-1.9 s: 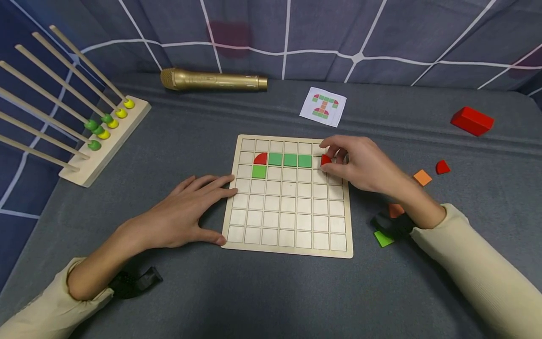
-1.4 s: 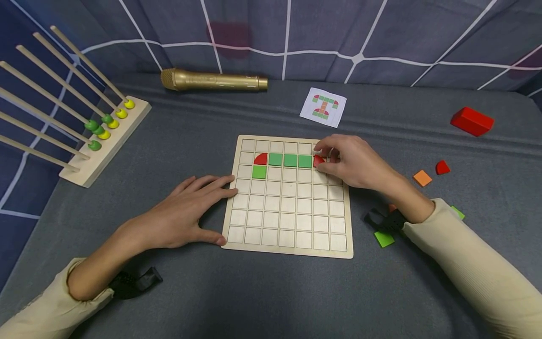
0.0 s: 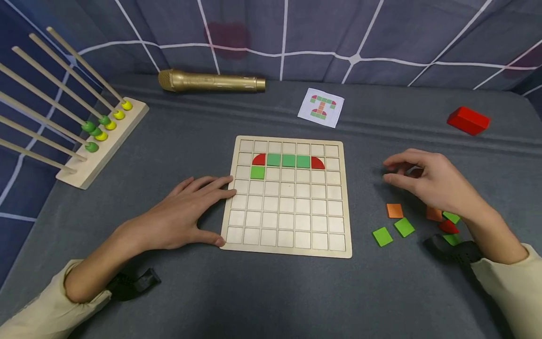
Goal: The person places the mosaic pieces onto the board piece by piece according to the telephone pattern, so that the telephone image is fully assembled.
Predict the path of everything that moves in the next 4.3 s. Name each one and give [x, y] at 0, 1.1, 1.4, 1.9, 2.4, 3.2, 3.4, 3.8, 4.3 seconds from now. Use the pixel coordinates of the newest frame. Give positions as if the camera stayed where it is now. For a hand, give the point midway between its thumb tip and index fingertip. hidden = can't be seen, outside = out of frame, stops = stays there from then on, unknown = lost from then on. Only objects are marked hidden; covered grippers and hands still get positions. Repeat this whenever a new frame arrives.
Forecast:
light green square tile: [451, 218] [451, 212] [451, 211] [452, 206] [452, 199] [332, 175] [323, 174] [320, 176] [319, 176]
right hand: [386, 173] [452, 212] [450, 211] [453, 208] [457, 203] [330, 173] [320, 171] [316, 173] [319, 177]

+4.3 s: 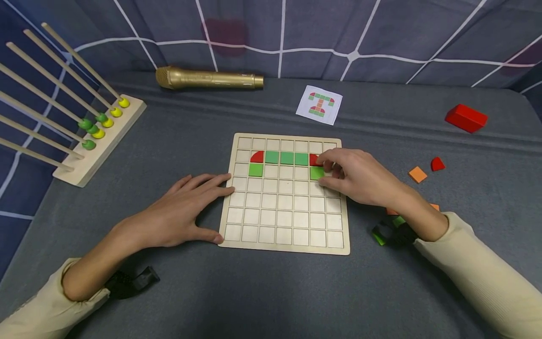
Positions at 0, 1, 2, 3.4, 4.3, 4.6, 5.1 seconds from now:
orange square tile: [391, 211] hidden [393, 198] [286, 170] stops
right hand: [317, 174] [377, 199] [388, 199] [280, 167] [285, 169] [313, 174] [397, 169]

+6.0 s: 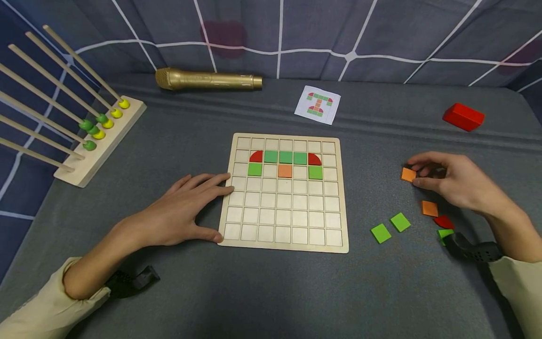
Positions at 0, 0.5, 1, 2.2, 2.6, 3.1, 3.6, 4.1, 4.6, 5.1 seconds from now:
orange square tile: [408, 174] [408, 175] [395, 174] [283, 183] stops
right hand: [413, 172] [409, 177] [395, 176] [280, 182] [280, 186] [286, 184] [321, 190] [418, 200] [428, 211] [424, 206]

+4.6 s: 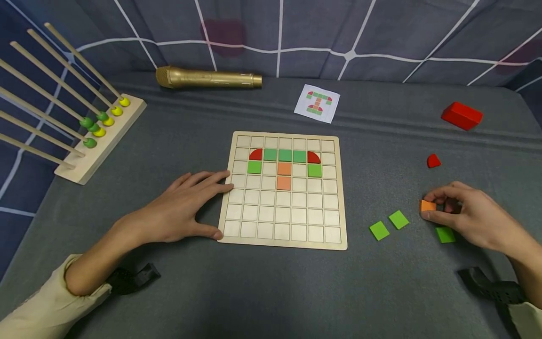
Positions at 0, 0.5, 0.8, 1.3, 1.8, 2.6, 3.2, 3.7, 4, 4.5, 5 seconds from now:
orange square tile: [428, 206] [422, 200] [403, 195] [338, 194] [289, 196] [280, 196] stops
right hand: [426, 209] [422, 203] [400, 200] [336, 200] [286, 201] [280, 203] [281, 202] [291, 196] [328, 178] [423, 151] [424, 162]

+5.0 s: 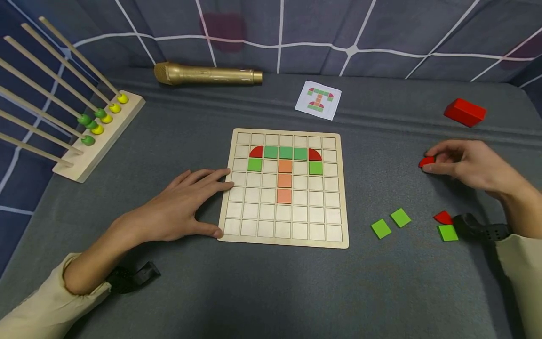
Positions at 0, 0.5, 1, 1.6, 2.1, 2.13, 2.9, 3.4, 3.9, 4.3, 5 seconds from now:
red quarter-circle tile: [427, 162] [422, 167] [384, 164] [279, 184] [268, 193] stops
red quarter-circle tile: [443, 218] [443, 218] [443, 218] [443, 218] [443, 218] [443, 218] [443, 218] [441, 217] [440, 217] [432, 214] [422, 212]
right hand: [426, 160] [422, 167] [385, 167] [279, 190] [267, 195] [266, 196] [275, 197] [377, 198] [444, 210] [429, 215] [422, 214]

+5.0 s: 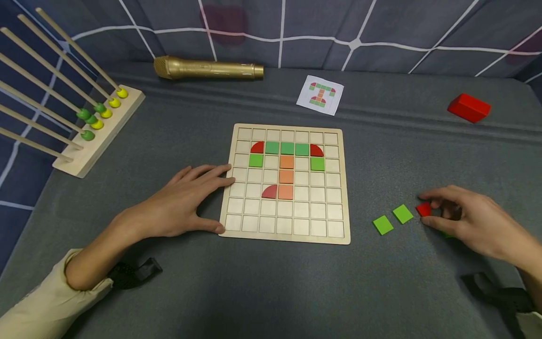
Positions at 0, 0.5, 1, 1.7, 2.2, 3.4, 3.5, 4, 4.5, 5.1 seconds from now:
red quarter-circle tile: [424, 209] [420, 205] [408, 195] [315, 190] [301, 192] stops
right hand: [424, 210] [421, 208] [408, 199] [314, 191] [299, 192] [348, 195] [365, 194] [406, 211] [406, 213] [405, 207]

